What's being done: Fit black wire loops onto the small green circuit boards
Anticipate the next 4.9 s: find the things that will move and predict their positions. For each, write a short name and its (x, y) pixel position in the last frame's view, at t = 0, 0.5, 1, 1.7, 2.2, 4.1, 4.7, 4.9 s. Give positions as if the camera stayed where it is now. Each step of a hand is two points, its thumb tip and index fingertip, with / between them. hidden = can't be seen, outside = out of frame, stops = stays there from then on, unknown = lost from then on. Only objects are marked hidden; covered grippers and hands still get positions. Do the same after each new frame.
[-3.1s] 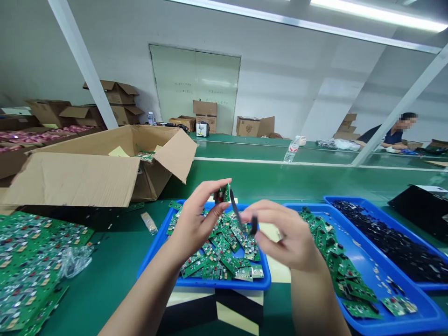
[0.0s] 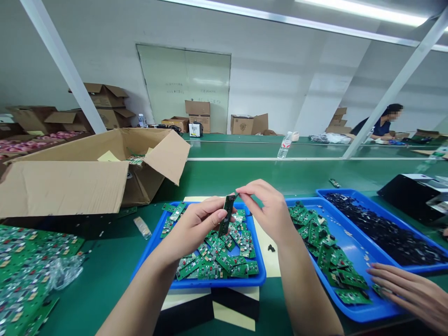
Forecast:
first bunch of small green circuit boards: (226, 213) (221, 200) (224, 203) (216, 199) (224, 204) hidden hidden hidden
curled black strip: (236, 194) (235, 184) (242, 191) (232, 226) (247, 221) (289, 176) (217, 176) (218, 177)
left hand: (229, 212)/(241, 214) (222, 210)/(232, 190) (217, 210)/(232, 195) (213, 209)/(228, 199) (219, 211)/(234, 192) (214, 210)/(210, 213) (211, 192)/(210, 181) (205, 189)/(216, 189)
right hand: (244, 194)/(234, 195) (253, 195)/(247, 184) (239, 203)/(235, 207) (231, 204)/(227, 220) (228, 210)/(232, 222) (290, 186)/(294, 176) (215, 212)/(224, 176) (215, 213)/(224, 176)

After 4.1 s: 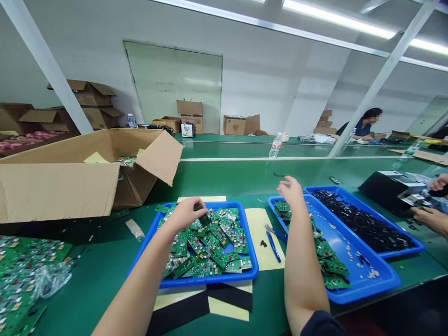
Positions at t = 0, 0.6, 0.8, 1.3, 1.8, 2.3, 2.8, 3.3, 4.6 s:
curled black strip: (279, 175) (211, 176) (212, 178) (215, 198) (216, 194) (241, 193) (218, 209) (218, 208) hidden
second bunch of small green circuit boards: (198, 207) (203, 202) (200, 200) (194, 201) (194, 204) (205, 216) (209, 221) stops
left hand: (208, 210)/(204, 213) (206, 192)/(205, 181) (200, 189)/(210, 189) (213, 203)/(209, 208) (213, 203)/(214, 202) (213, 206)/(226, 194) (215, 212)/(231, 204) (216, 210)/(232, 208) (216, 204)/(227, 216)
right hand: (281, 185)/(284, 176) (209, 211)/(217, 176) (209, 211)/(218, 176) (222, 209)/(209, 201) (220, 204)/(213, 200) (246, 194)/(244, 194) (221, 214)/(220, 221) (221, 213)/(221, 220) (227, 201)/(221, 204)

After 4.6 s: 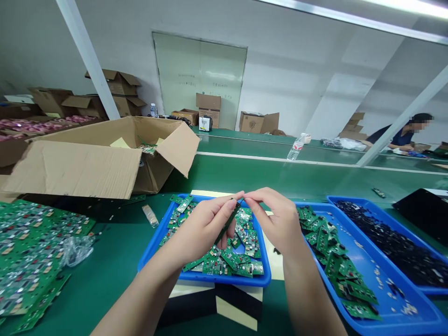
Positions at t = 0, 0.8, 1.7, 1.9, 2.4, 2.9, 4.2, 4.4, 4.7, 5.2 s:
curled black strip: hidden (248, 189) (257, 197) (259, 202) (242, 204) hidden (250, 192) (255, 198) (240, 199) (243, 204)
second bunch of small green circuit boards: (228, 219) (229, 200) (238, 205) (237, 204) (232, 197) (238, 206) (236, 203) (237, 207) (230, 196) (234, 202)
left hand: (239, 202)/(247, 216) (238, 209)/(239, 190) (248, 216)/(248, 200) (245, 213)/(244, 198) (230, 203)/(242, 190) (243, 219)/(248, 197) (241, 215)/(246, 195) (240, 216)/(250, 199) (234, 205)/(241, 190) (233, 206)/(242, 193)
right hand: (249, 200)/(241, 202) (257, 202)/(262, 188) (250, 207)/(246, 207) (250, 210)/(243, 206) (243, 211)/(243, 219) (242, 212)/(248, 226) (260, 202)/(257, 193) (256, 206)/(253, 209) (252, 215)/(241, 212) (243, 213)/(243, 221)

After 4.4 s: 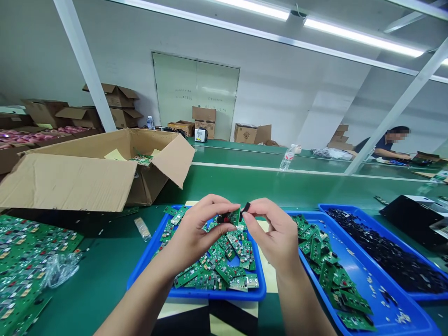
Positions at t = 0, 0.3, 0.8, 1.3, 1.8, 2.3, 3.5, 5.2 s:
curled black strip: (246, 208) (232, 210) (235, 214) (238, 208) (240, 203) (242, 198) hidden hidden
second bunch of small green circuit boards: (230, 217) (223, 207) (227, 212) (230, 215) (235, 210) (233, 226) hidden hidden
left hand: (232, 226)/(241, 209) (227, 216)/(233, 201) (226, 217)/(234, 204) (232, 226)/(240, 209) (234, 217)/(244, 212) (239, 212)/(244, 221) (233, 222)/(241, 211) unknown
right hand: (247, 216)/(244, 219) (244, 224)/(233, 222) (235, 223)/(235, 231) (235, 221)/(238, 232) (233, 217)/(238, 224) (239, 207)/(237, 201) (277, 261)/(270, 258) (272, 248)/(273, 240)

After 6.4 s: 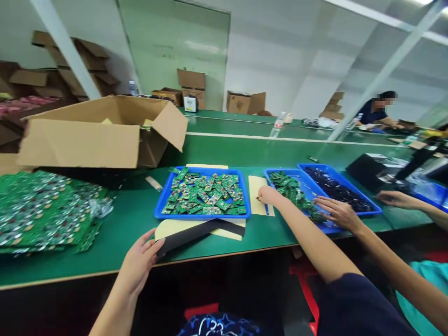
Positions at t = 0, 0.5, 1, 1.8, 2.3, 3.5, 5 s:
black tape sheet with yellow backing: (186, 235) (187, 238) (189, 238) (172, 245) (183, 243) (195, 224) (195, 224)
second curled black strip: hidden hidden hidden hidden (198, 224) (263, 165) (232, 155)
left hand: (170, 240)/(161, 230) (172, 242)/(162, 230) (172, 243)/(161, 229) (169, 249)/(158, 233) (161, 256)/(162, 247) (185, 175)/(180, 174) (232, 159)/(243, 154)
right hand: (254, 196)/(256, 192) (259, 201)/(257, 204) (235, 202)/(231, 203) (165, 248)/(167, 250) (208, 216)/(205, 217) (263, 150)/(264, 146) (238, 160)/(230, 141)

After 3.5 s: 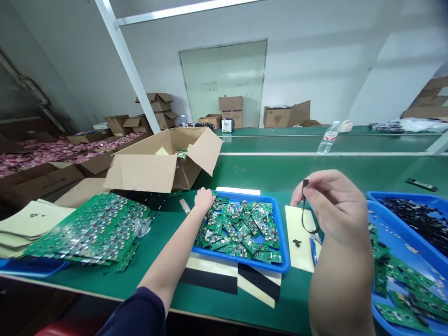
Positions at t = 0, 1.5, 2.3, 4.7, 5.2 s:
second curled black strip: (305, 215) (259, 194) (259, 188) (271, 190) (269, 216)
third bunch of small green circuit boards: hidden (252, 211) (251, 205) (242, 185) (246, 186)
left hand: (215, 197)/(211, 195) (260, 197)/(276, 190) (258, 188)/(272, 190) (240, 190)/(247, 177) (243, 191)/(256, 182)
right hand: (305, 190)/(306, 186) (268, 199)/(255, 177) (267, 193)/(257, 171) (416, 189)/(413, 175) (258, 198)/(256, 196)

